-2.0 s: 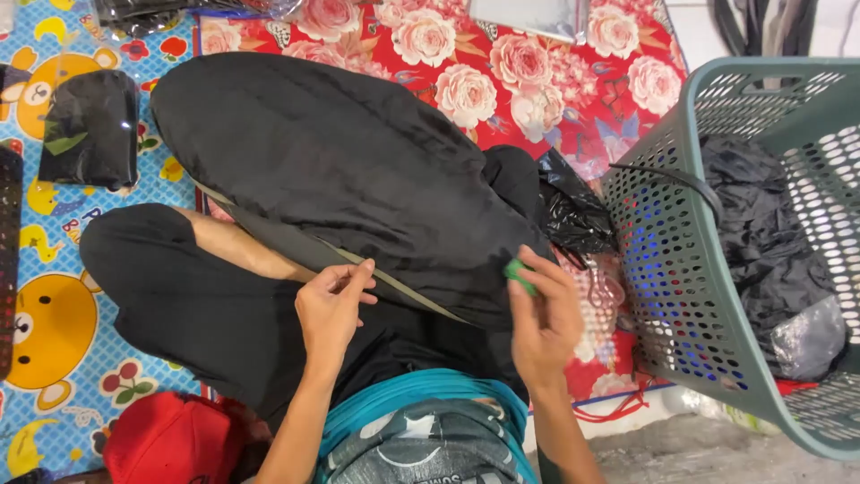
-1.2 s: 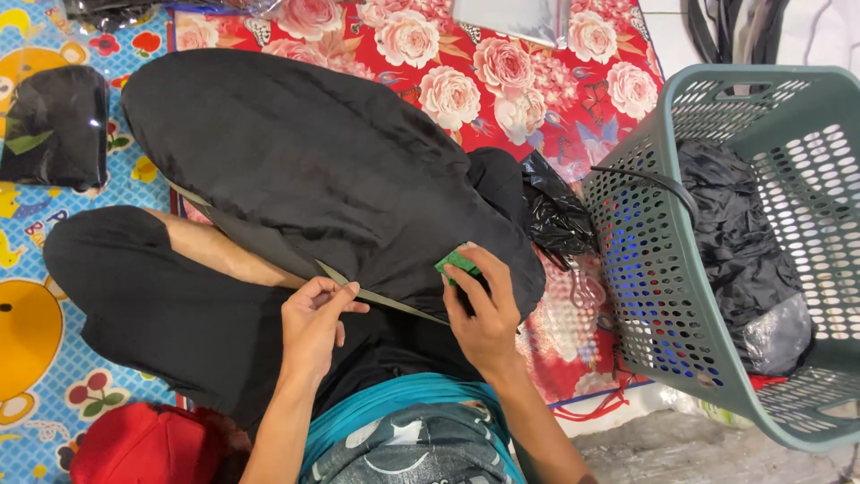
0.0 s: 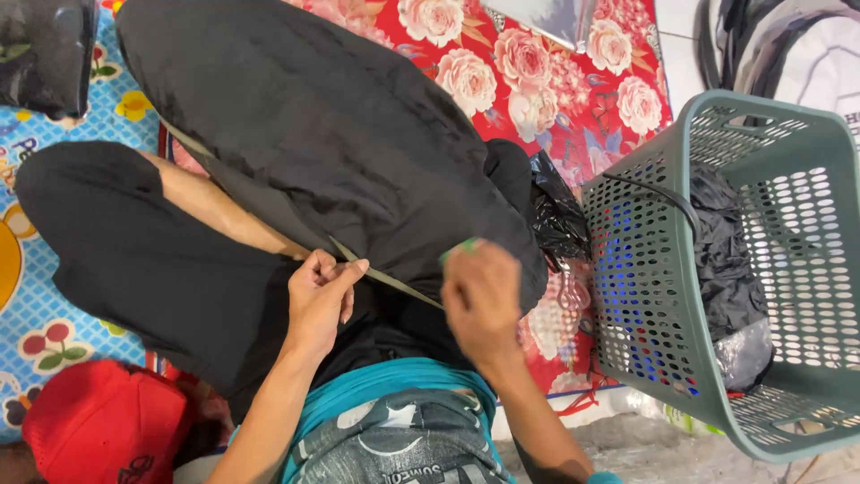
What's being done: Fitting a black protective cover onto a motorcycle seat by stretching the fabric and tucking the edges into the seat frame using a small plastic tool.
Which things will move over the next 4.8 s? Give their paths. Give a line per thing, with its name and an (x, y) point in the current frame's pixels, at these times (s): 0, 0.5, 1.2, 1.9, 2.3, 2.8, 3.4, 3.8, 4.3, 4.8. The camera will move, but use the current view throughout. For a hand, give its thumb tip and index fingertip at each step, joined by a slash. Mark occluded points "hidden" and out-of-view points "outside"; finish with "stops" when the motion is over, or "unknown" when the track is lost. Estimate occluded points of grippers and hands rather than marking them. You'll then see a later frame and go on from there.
small green plastic tool: (461, 250) (466, 232) (449, 245) (460, 226) (444, 253) (437, 249) (552, 235) (610, 280) (663, 297) (655, 297)
left hand: (365, 264)/(328, 278) (363, 265)/(327, 278) (364, 263)/(324, 277) (360, 265)/(321, 279) (359, 263)/(321, 278) (361, 263)/(322, 278) (359, 260)/(327, 280) (493, 229)/(486, 180) (516, 204)/(505, 162) (523, 324)/(531, 309)
right hand: (446, 264)/(446, 264) (454, 244)/(452, 243) (440, 257)/(440, 261) (442, 240)/(443, 246) (434, 263)/(431, 267) (426, 258)/(423, 263) (549, 236)/(551, 232) (612, 286)/(616, 278) (668, 309)/(679, 300) (663, 313)/(673, 306)

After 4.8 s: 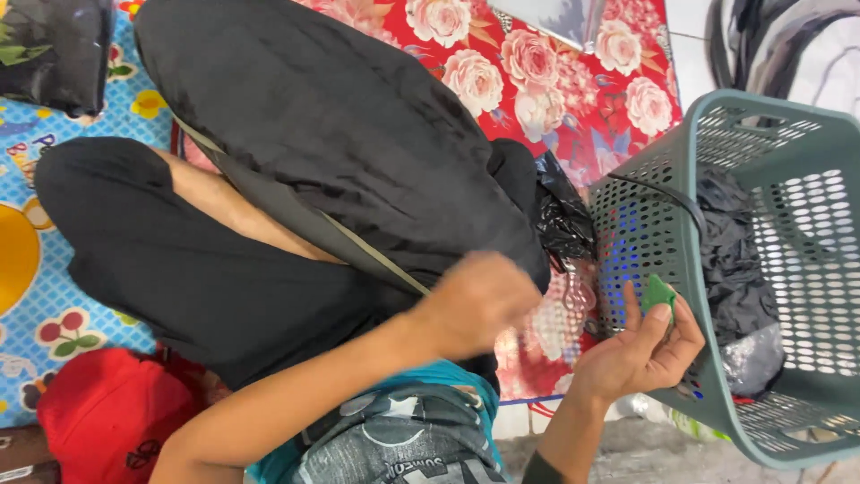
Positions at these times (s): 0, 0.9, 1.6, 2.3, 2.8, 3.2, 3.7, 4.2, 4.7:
small green plastic tool: (657, 296) (630, 287) (493, 283) (470, 281) (448, 251) (453, 234) (443, 245) (443, 257) (436, 244)
motorcycle seat with black cover: (341, 137) (341, 137) (339, 153) stops
left hand: (525, 319)/(533, 305) (379, 257)/(367, 277) (362, 265)/(360, 269) (389, 277)/(387, 276) (398, 289)/(392, 281) stops
right hand: (665, 311)/(675, 305) (640, 299)/(648, 292) (513, 284)/(527, 270) (469, 284)/(472, 275) (441, 255)/(436, 251) (449, 251)/(445, 245) (437, 257)/(435, 255) (433, 266)/(432, 266) (425, 257)/(422, 257)

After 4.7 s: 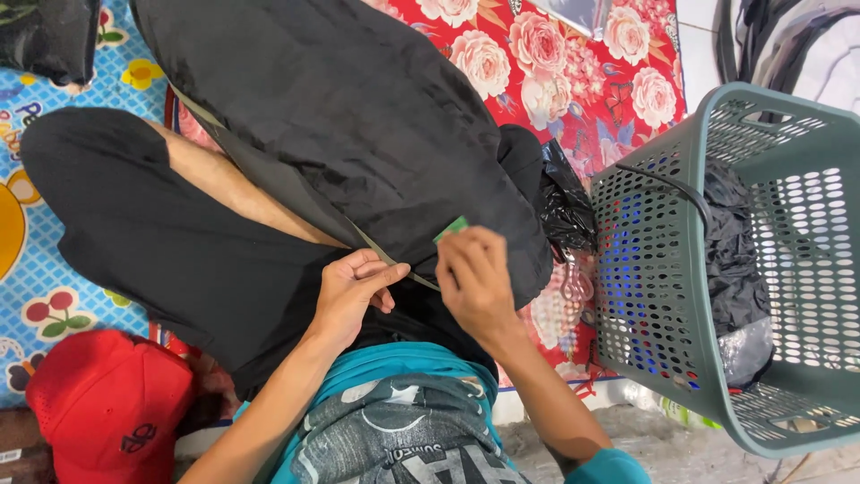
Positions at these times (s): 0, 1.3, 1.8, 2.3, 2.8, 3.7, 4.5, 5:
small green plastic tool: (451, 230) (635, 281) (622, 266) (544, 254) (488, 250) (485, 228) (477, 233) (461, 253)
motorcycle seat with black cover: (343, 129) (370, 128) (370, 128) (363, 130) (351, 123) (344, 126) stops
left hand: (401, 273)/(395, 269) (512, 424)/(515, 404) (513, 402)/(493, 398) (429, 270)/(413, 283) (419, 273)/(413, 281) (415, 276)/(407, 286) stops
right hand: (440, 243)/(437, 242) (648, 291)/(654, 283) (629, 271)/(629, 269) (534, 264)/(540, 259) (487, 254)/(486, 250) (477, 240)/(478, 238) (467, 246)/(467, 248) (454, 264)/(454, 267)

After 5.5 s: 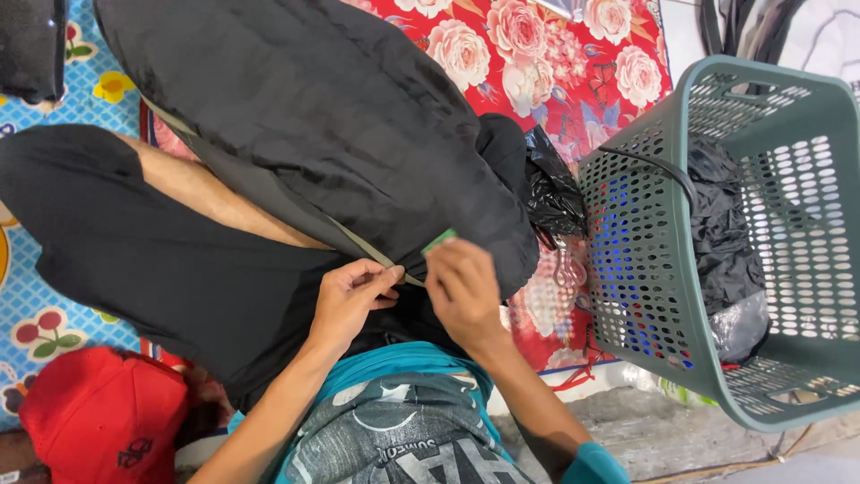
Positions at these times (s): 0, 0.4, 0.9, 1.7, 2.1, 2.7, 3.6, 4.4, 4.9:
small green plastic tool: (439, 243) (454, 223) (431, 228) (431, 231) (461, 224) (501, 230) (628, 303) (600, 267) (424, 255)
motorcycle seat with black cover: (318, 125) (315, 128) (317, 124) (317, 127) (315, 129) (318, 127) (371, 135) (360, 148) (338, 136)
left hand: (398, 273)/(394, 281) (398, 275)/(392, 283) (396, 274)/(393, 282) (397, 275)/(392, 282) (399, 273)/(394, 281) (400, 274)/(394, 282) (496, 226)/(489, 177) (363, 242)/(355, 253) (355, 242)/(350, 248)
right hand: (427, 254)/(428, 255) (444, 235)/(442, 240) (421, 242)/(420, 245) (424, 239)/(420, 240) (452, 237)/(450, 243) (499, 237)/(494, 239) (653, 305)/(655, 297) (605, 265)/(604, 263) (416, 262)/(411, 256)

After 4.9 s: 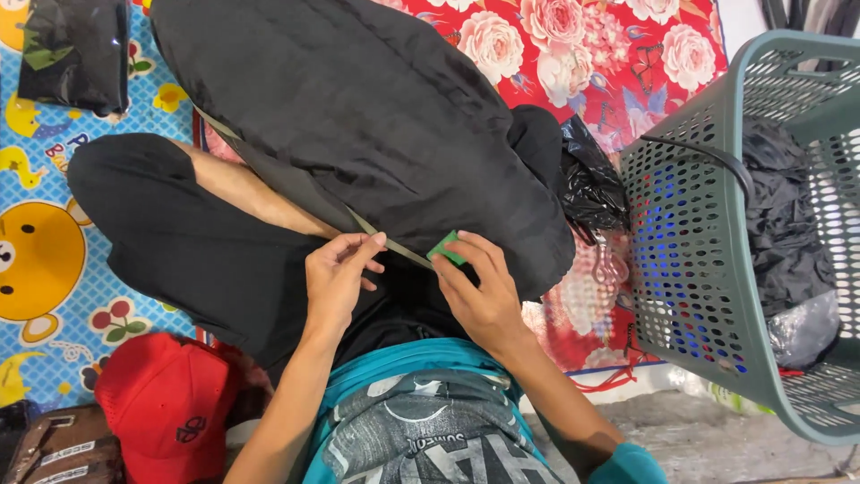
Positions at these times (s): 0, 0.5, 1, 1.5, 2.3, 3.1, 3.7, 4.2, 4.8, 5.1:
small green plastic tool: (447, 249) (416, 244) (520, 231) (610, 250) (520, 249) (403, 216) (405, 220) (400, 219) (317, 209) (317, 195)
motorcycle seat with black cover: (365, 132) (354, 133) (349, 137) (346, 138) (347, 142) (352, 143) (357, 142) (361, 141) (367, 143) (370, 149)
left hand: (382, 236)/(378, 242) (379, 242)/(376, 249) (378, 242)/(369, 250) (527, 444)/(514, 430) (375, 233)/(368, 239) (364, 240)/(344, 231) (355, 214)/(344, 218) (319, 220)/(325, 221) stops
right hand: (440, 256)/(434, 249) (408, 258)/(406, 254) (509, 242)/(510, 242) (601, 262)/(610, 254) (516, 254)/(524, 249) (396, 229)/(398, 228) (400, 229)/(397, 227) (395, 229)/(391, 227) (311, 224)/(315, 218) (326, 204)/(324, 194)

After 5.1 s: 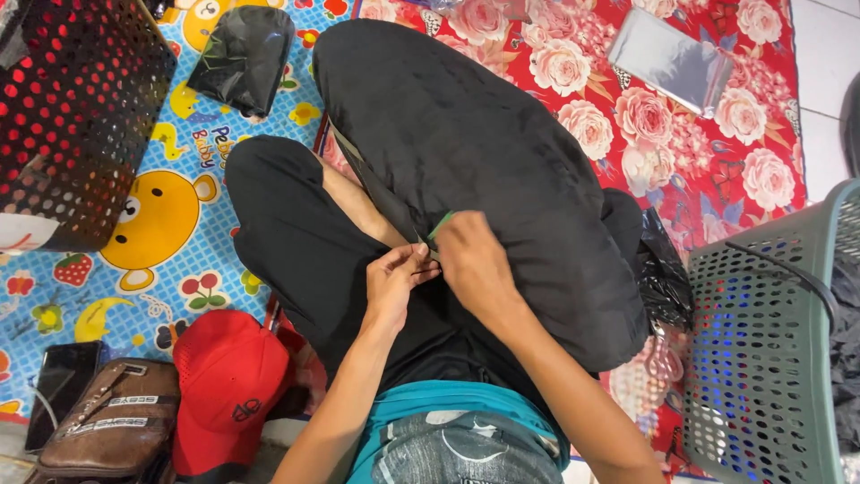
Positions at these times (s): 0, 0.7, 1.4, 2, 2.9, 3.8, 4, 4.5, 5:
small green plastic tool: (441, 225) (672, 240) (649, 231) (641, 223) (652, 243) (624, 262) (605, 266) (614, 266) (683, 316)
motorcycle seat with black cover: (478, 191) (487, 190) (490, 184) (480, 192) (469, 203) (454, 211) (439, 211) (461, 215) (527, 235)
left hand: (426, 247)/(428, 249) (502, 215)/(481, 166) (546, 128)/(523, 106) (315, 92)/(299, 80) (490, 124)/(481, 89) (418, 235)/(398, 230) (405, 234)/(416, 243) (416, 203)/(426, 210) (485, 183)/(485, 200)
right hand: (448, 234)/(447, 225) (680, 239)/(685, 236) (653, 231)/(658, 229) (645, 222)/(654, 221) (657, 244)/(662, 243) (634, 264)/(634, 263) (619, 269)/(613, 270) (618, 267)/(610, 269) (684, 321)/(679, 313)

